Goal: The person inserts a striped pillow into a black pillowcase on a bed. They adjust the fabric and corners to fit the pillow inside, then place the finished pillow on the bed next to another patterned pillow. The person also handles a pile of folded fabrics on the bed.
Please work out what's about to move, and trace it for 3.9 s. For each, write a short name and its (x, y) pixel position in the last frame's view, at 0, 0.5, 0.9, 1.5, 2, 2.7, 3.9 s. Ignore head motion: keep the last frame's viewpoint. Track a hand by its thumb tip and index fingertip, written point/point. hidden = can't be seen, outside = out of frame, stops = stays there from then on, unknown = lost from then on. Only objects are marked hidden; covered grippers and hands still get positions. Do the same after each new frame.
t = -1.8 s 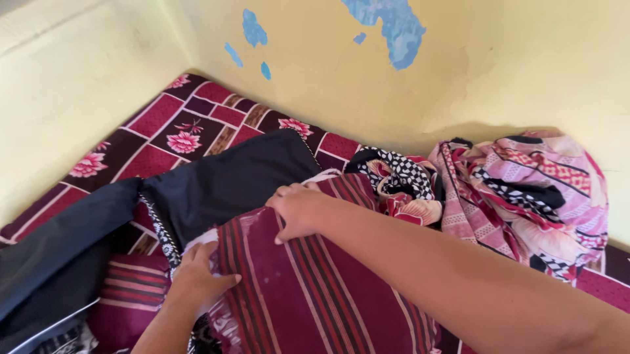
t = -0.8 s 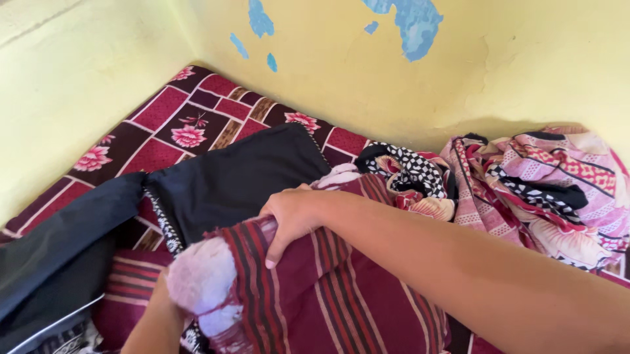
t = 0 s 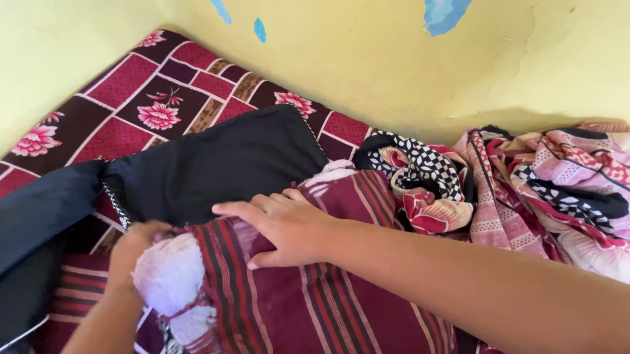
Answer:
torn maroon striped pillow: (300, 280) (314, 285) (296, 278) (293, 269) (297, 283) (279, 294) (262, 244)
black pillowcase with patterned front: (212, 167) (224, 168) (220, 159) (199, 171) (173, 195) (192, 195) (188, 170)
left hand: (171, 237)/(168, 229) (149, 248)/(151, 221) (184, 223)/(184, 189) (211, 180)/(197, 185) (264, 180)/(269, 164) (175, 283)/(170, 268) (166, 283)/(143, 255)
right hand: (257, 270)/(219, 210) (246, 247)/(232, 215) (238, 226)/(238, 210) (308, 225)/(296, 214) (273, 219)/(282, 191) (280, 203)/(275, 175) (173, 211)/(167, 195)

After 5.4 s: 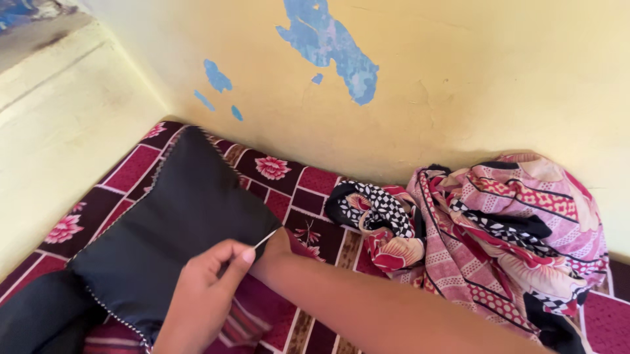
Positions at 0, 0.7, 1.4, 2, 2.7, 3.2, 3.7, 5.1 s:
torn maroon striped pillow: (251, 310) (280, 275) (259, 241) (210, 286) (230, 268) (216, 275) (235, 269) (211, 293)
left hand: (252, 253)/(255, 259) (262, 287)/(292, 247) (234, 246)/(237, 210) (263, 253)/(273, 228) (231, 325)/(227, 316) outside/(180, 337) (200, 319)/(188, 271) (266, 239)/(271, 214)
right hand: (224, 247)/(227, 227) (283, 217)/(272, 208) (309, 269)/(281, 251) (302, 273)/(305, 262) (315, 237)/(311, 232) (306, 235)/(292, 223) (306, 255)/(308, 234) (295, 258)/(303, 211)

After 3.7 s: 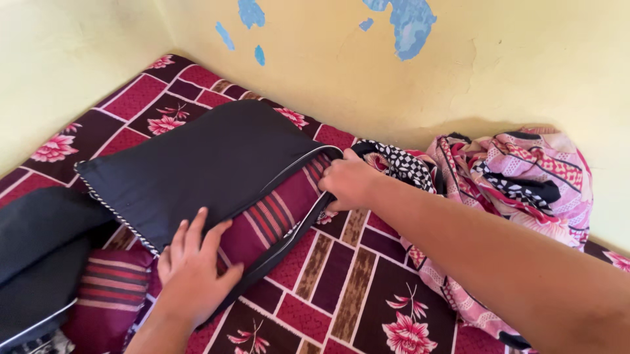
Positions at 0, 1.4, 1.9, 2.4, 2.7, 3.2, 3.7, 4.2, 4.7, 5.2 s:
torn maroon striped pillow: (266, 221) (242, 241) (236, 275) (233, 276) (231, 274) (186, 288) hidden hidden hidden (282, 233)
black pillowcase with patterned front: (207, 182) (208, 181) (219, 183) (212, 184) (209, 180) (204, 190) (218, 187) (218, 187) (218, 185) (231, 183)
left hand: (232, 264)/(222, 218) (295, 196)/(301, 173) (323, 230)/(320, 220) (302, 229)/(307, 226) (310, 223)/(305, 230) (256, 256)/(252, 242) (237, 256)/(235, 251) (209, 259)/(206, 258) (212, 275)/(204, 277) (211, 272)/(208, 258)
right hand: (333, 214)/(335, 195) (320, 218)/(329, 174) (339, 184)/(337, 180) (343, 200)/(355, 206) (325, 180)/(322, 195) (328, 172)/(324, 186) (262, 260)/(251, 235) (252, 229)/(260, 225) (245, 230)/(255, 225) (261, 289)/(219, 249)

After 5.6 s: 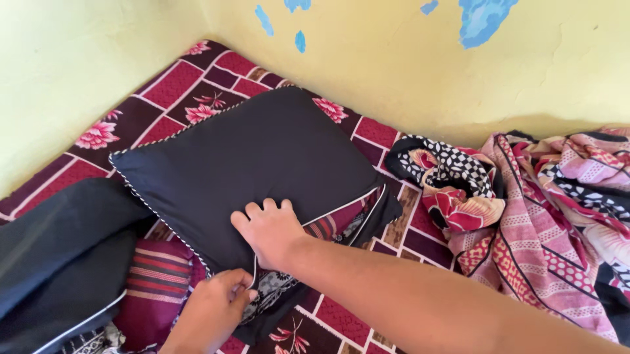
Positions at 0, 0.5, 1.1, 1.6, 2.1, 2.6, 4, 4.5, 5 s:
torn maroon striped pillow: (330, 224) (285, 265) (312, 231) hidden hidden hidden hidden hidden hidden
black pillowcase with patterned front: (251, 182) (247, 192) (248, 196) (239, 190) (244, 195) (278, 181) (257, 190) (257, 178) (135, 77)
left hand: (254, 293)/(247, 290) (250, 292)/(237, 281) (274, 273)/(267, 264) (240, 260)/(230, 254) (209, 273)/(185, 262) (219, 243)/(215, 229) (221, 295)/(186, 266) (244, 255)/(227, 238) (180, 198)/(124, 172)
right hand: (264, 247)/(243, 219) (324, 270)/(314, 243) (353, 228)/(364, 212) (335, 180)/(343, 182) (342, 183)/(352, 178) (278, 258)/(300, 238) (340, 209)/(343, 208) (336, 174)/(341, 176) (284, 109)/(298, 75)

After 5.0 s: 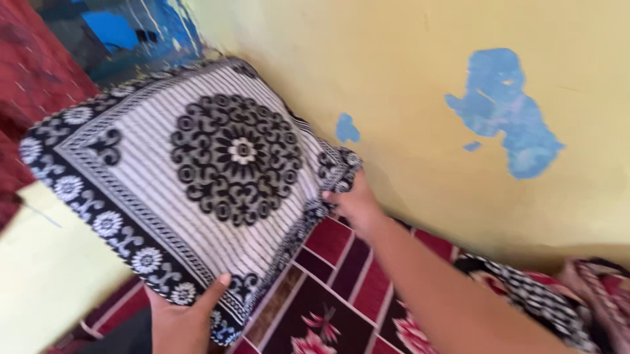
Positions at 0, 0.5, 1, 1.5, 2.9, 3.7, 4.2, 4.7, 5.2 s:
black pillowcase with patterned front: (202, 177) (191, 208) stops
black pillowcase with patterned front: (123, 336) (123, 336) (121, 350) (175, 326) (190, 287) (293, 279) (295, 284) (311, 297) (359, 269)
left hand: (223, 285)/(175, 256) (197, 326)/(155, 294) (163, 353)/(154, 335) (158, 321)/(154, 308) (51, 248)/(68, 270) outside/(315, 297) outside outside outside
right hand: (324, 198)/(337, 166) (229, 331)/(211, 300) (243, 345)/(216, 302) (221, 352)/(197, 263) (243, 346)/(245, 283) (380, 282)/(391, 258) (396, 292)/(372, 282) (364, 313)/(357, 293) outside

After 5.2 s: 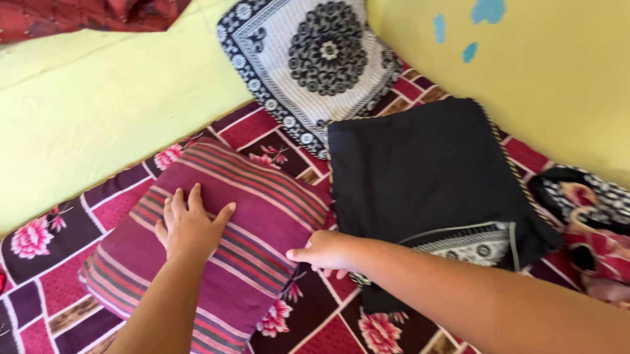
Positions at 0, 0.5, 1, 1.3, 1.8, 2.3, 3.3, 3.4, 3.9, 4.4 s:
black pillowcase with patterned front: (433, 192) (433, 192) (433, 192) (433, 192) (433, 192) (360, 163) (375, 162) (373, 164) (381, 158) (392, 148)
maroon striped pillow: (212, 241) (225, 257) (266, 218) (403, 263) (422, 313) (433, 306) (412, 293) (409, 291) (413, 283) (426, 278)
left hand: (233, 206)/(193, 185) (222, 209)/(160, 186) (210, 174)/(190, 203) (349, 246)/(310, 232) (345, 288)/(352, 272) (346, 247)/(349, 236) (368, 238)/(355, 215) (350, 231)/(337, 216) (386, 237)/(380, 219) (405, 186)/(390, 179)
right hand: (288, 255)/(310, 256) (280, 248)/(305, 251) (366, 166)/(398, 169) (476, 178)/(512, 146) (400, 291)/(394, 224) (426, 284)/(413, 232) (477, 215)/(511, 196) (482, 220)/(506, 207) (497, 214)/(500, 208) (522, 212)/(495, 214)

